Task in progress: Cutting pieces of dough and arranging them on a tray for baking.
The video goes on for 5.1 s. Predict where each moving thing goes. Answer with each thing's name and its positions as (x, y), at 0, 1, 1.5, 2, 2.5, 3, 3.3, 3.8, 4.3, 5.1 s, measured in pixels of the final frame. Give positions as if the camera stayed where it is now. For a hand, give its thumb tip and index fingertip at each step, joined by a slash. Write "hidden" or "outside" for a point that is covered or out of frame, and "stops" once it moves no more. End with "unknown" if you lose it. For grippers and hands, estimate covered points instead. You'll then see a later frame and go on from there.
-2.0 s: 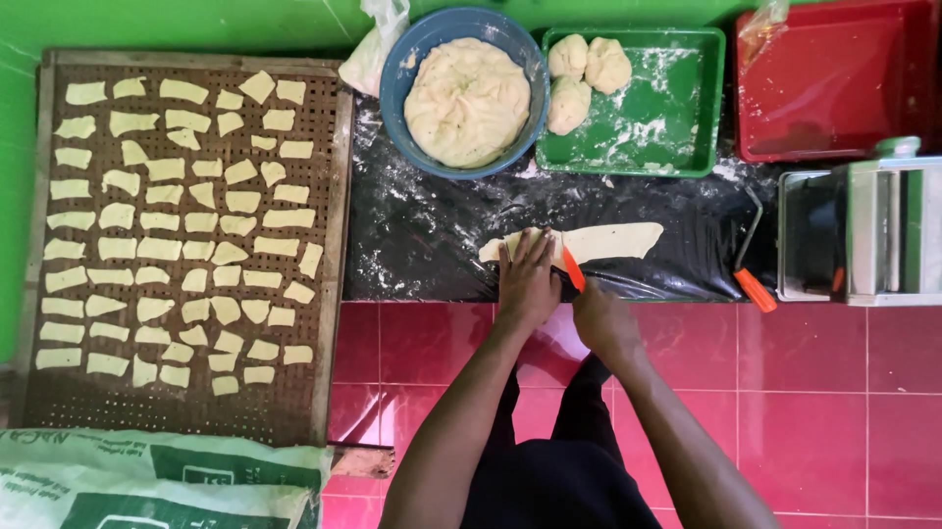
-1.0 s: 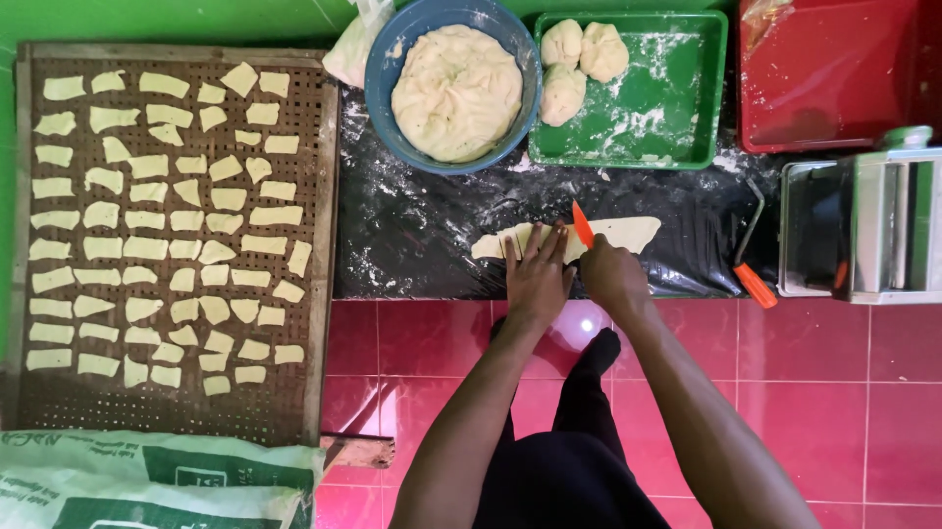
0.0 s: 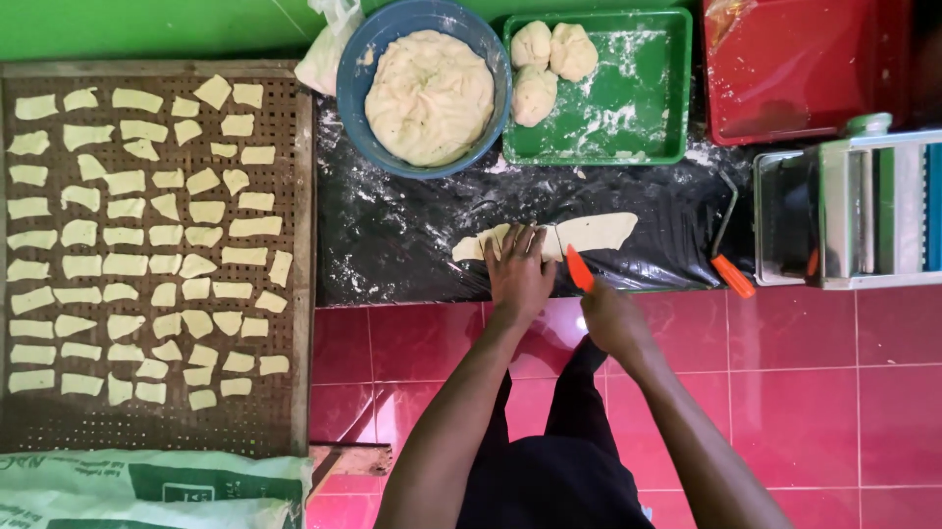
orange plastic spatula: (580, 270) (586, 231) (595, 267) (615, 226) (608, 218) (619, 258) (624, 263) (638, 255) (644, 228) (635, 225)
left hand: (546, 257)/(540, 227) (563, 262)/(566, 231) (567, 257)/(565, 231) (586, 261)/(588, 222) (586, 269)/(586, 223) (591, 266)/(590, 222) (594, 262)/(591, 222) (604, 257)/(605, 218) (615, 272)/(621, 230) (623, 277)/(624, 230)
right hand: (589, 297)/(594, 294) (592, 260)/(601, 259) (604, 291)/(609, 292) (619, 250)/(626, 255) (615, 246)/(622, 243) (625, 287)/(631, 278) (630, 291)/(636, 287) (642, 282)/(646, 283) (649, 254)/(654, 253) (633, 263)/(646, 253)

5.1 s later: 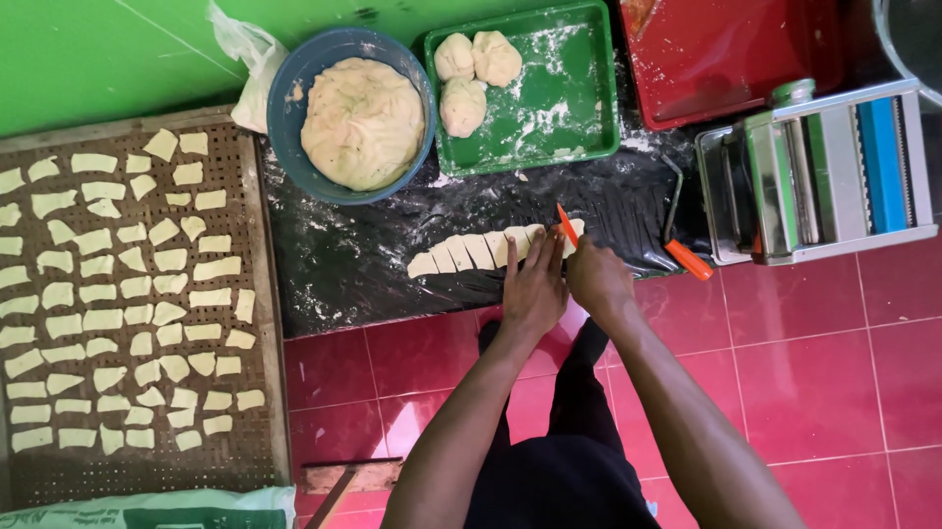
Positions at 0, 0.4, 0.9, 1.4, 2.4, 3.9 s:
orange plastic spatula: (568, 228) (577, 258) (583, 280) (619, 192) (608, 206) (608, 206)
small triangular dough piece: hidden hidden (584, 250) (584, 250) (568, 248) (216, 223)
narrow dough piece: hidden hidden hidden (567, 251) (550, 256) (215, 331)
left hand: (564, 280)/(558, 234) (566, 283)/(559, 234) (568, 263)/(559, 230) (555, 249)/(559, 227) (551, 251)/(554, 243) (208, 332)/(204, 323)
right hand: (571, 265)/(586, 253) (582, 284)/(594, 282) (594, 309)/(600, 305) (636, 227)/(649, 216) (584, 242)/(580, 239) (219, 215)/(217, 211)

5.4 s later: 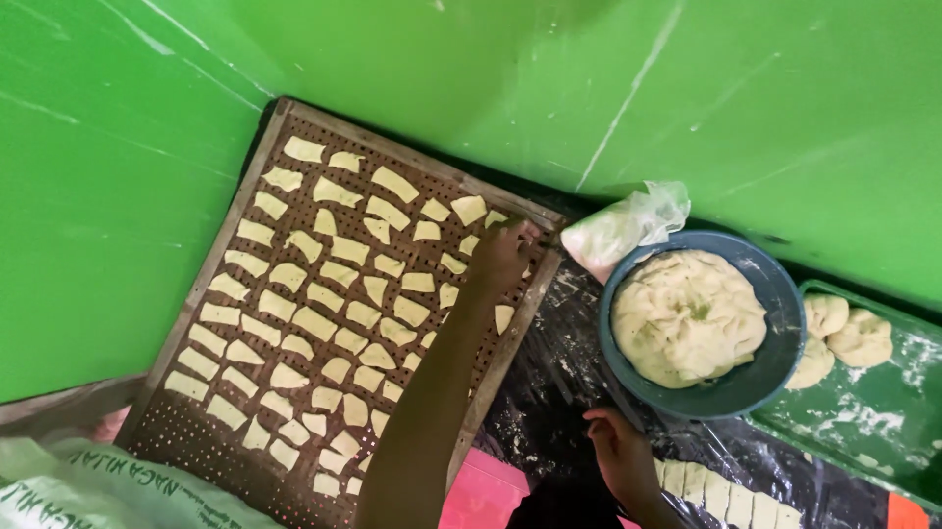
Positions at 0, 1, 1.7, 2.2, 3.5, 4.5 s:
narrow dough piece: (497, 219) (517, 253) stops
rectangular dough piece: hidden (760, 459) (760, 459) (755, 466) (671, 392) (470, 262)
rectangular dough piece: hidden (733, 451) (733, 451) hidden (598, 405) (462, 384)
left hand: (526, 242)/(532, 234) (672, 503)/(669, 492) outside/(814, 497) (791, 511)/(796, 487) (603, 456)/(600, 446) (446, 396)/(444, 389)
right hand: (597, 429)/(588, 415) (800, 528)/(794, 512) outside/(856, 511) (830, 528)/(836, 518) (696, 444)/(697, 435) (462, 278)/(462, 269)

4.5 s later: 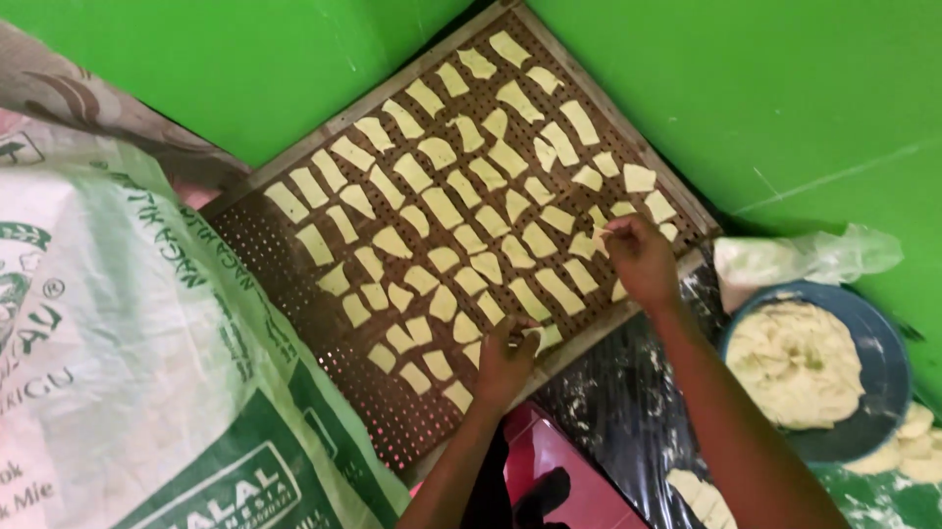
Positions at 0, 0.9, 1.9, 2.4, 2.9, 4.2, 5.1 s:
rectangular dough piece: (603, 231) (572, 198) (557, 202) stops
rectangular dough piece: (530, 336) (516, 315) (490, 122) (483, 121) (460, 107) stops
left hand: (535, 335)/(534, 329) (516, 304)/(516, 299) (477, 110)/(477, 104) (475, 115)/(470, 114) (461, 135)/(465, 135) outside outside
right hand: (609, 238)/(613, 230) (569, 191)/(575, 175) unknown

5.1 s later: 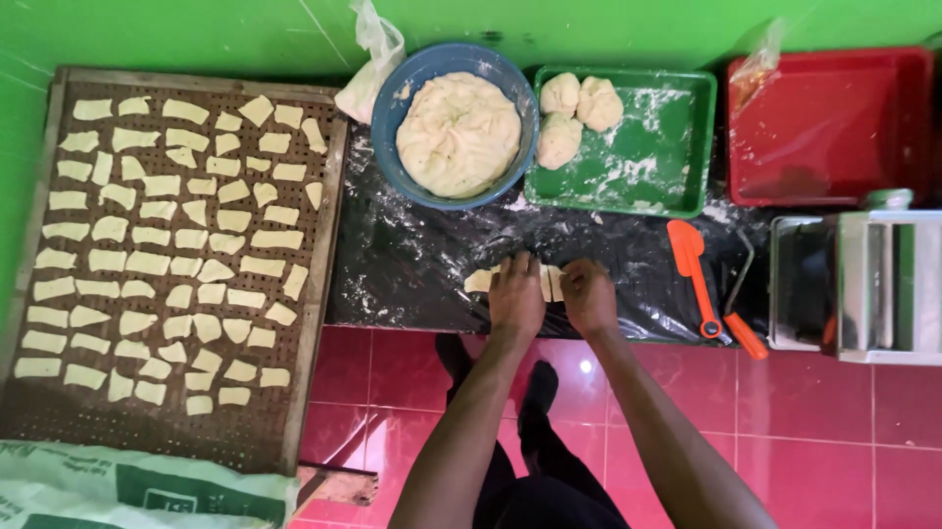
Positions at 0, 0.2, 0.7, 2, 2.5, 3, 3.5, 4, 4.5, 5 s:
rectangular dough piece: (556, 284) (559, 284) (563, 276) (208, 367) (162, 392) (159, 399) (167, 473) (144, 497) (160, 483) (150, 486)
rectangular dough piece: (545, 284) (545, 284) (536, 274) (217, 391) (201, 410) (186, 428) (173, 443) stops
left hand: (533, 281)/(534, 262) (534, 280)/(537, 261) (530, 273)/(531, 270) (207, 392)/(205, 389) (193, 409)/(186, 406) (161, 412)/(155, 419) (156, 494)/(162, 487) (234, 479)/(239, 475) (259, 457)/(267, 459) (246, 462)/(244, 451)
right hand: (565, 276)/(567, 270) (568, 279)/(571, 275) (574, 270)/(576, 268) (234, 346)/(230, 342) (195, 370)/(195, 364) (190, 375)/(188, 370) (195, 445)/(186, 446) (170, 467)/(157, 471) (183, 461)/(179, 458) (173, 459)/(155, 458)

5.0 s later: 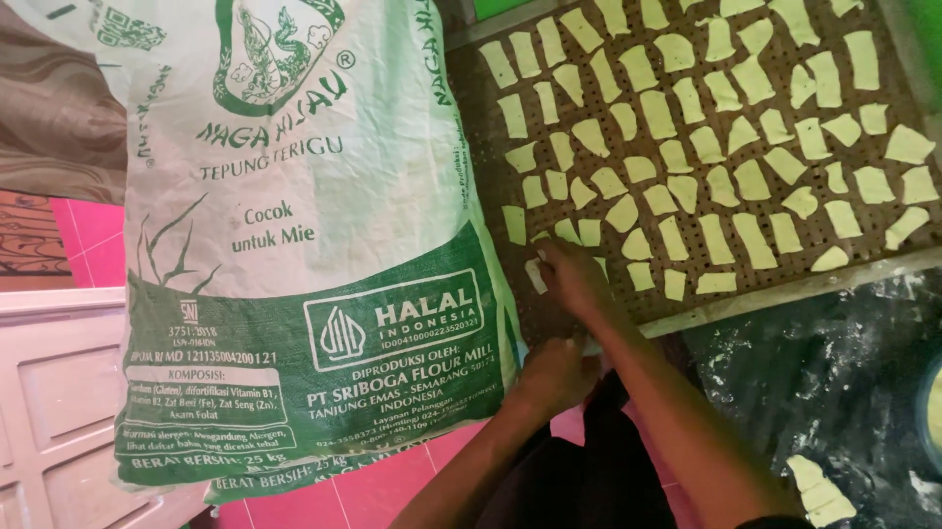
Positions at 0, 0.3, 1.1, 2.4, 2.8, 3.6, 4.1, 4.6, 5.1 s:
rectangular dough piece: (536, 276) (584, 258) stops
flat dough piece: (832, 510) (832, 510) (832, 510) outside outside (808, 468) (764, 396) (753, 337) (747, 274)
flat dough piece: (818, 494) (818, 494) (818, 494) hidden (855, 521) (743, 364) (554, 150) hidden hidden
left hand: (596, 362)/(587, 340) (630, 380)/(618, 359) (824, 528)/(828, 518) (857, 518)/(864, 514) outside (774, 386)/(776, 377) (591, 189)/(580, 164) (509, 110)/(505, 104) (502, 100)/(492, 90)
right hand: (541, 265)/(535, 247) (625, 275)/(629, 253) outside outside outside (840, 493)/(848, 488) (784, 405)/(785, 398) (768, 342)/(776, 336) (763, 276)/(773, 268)

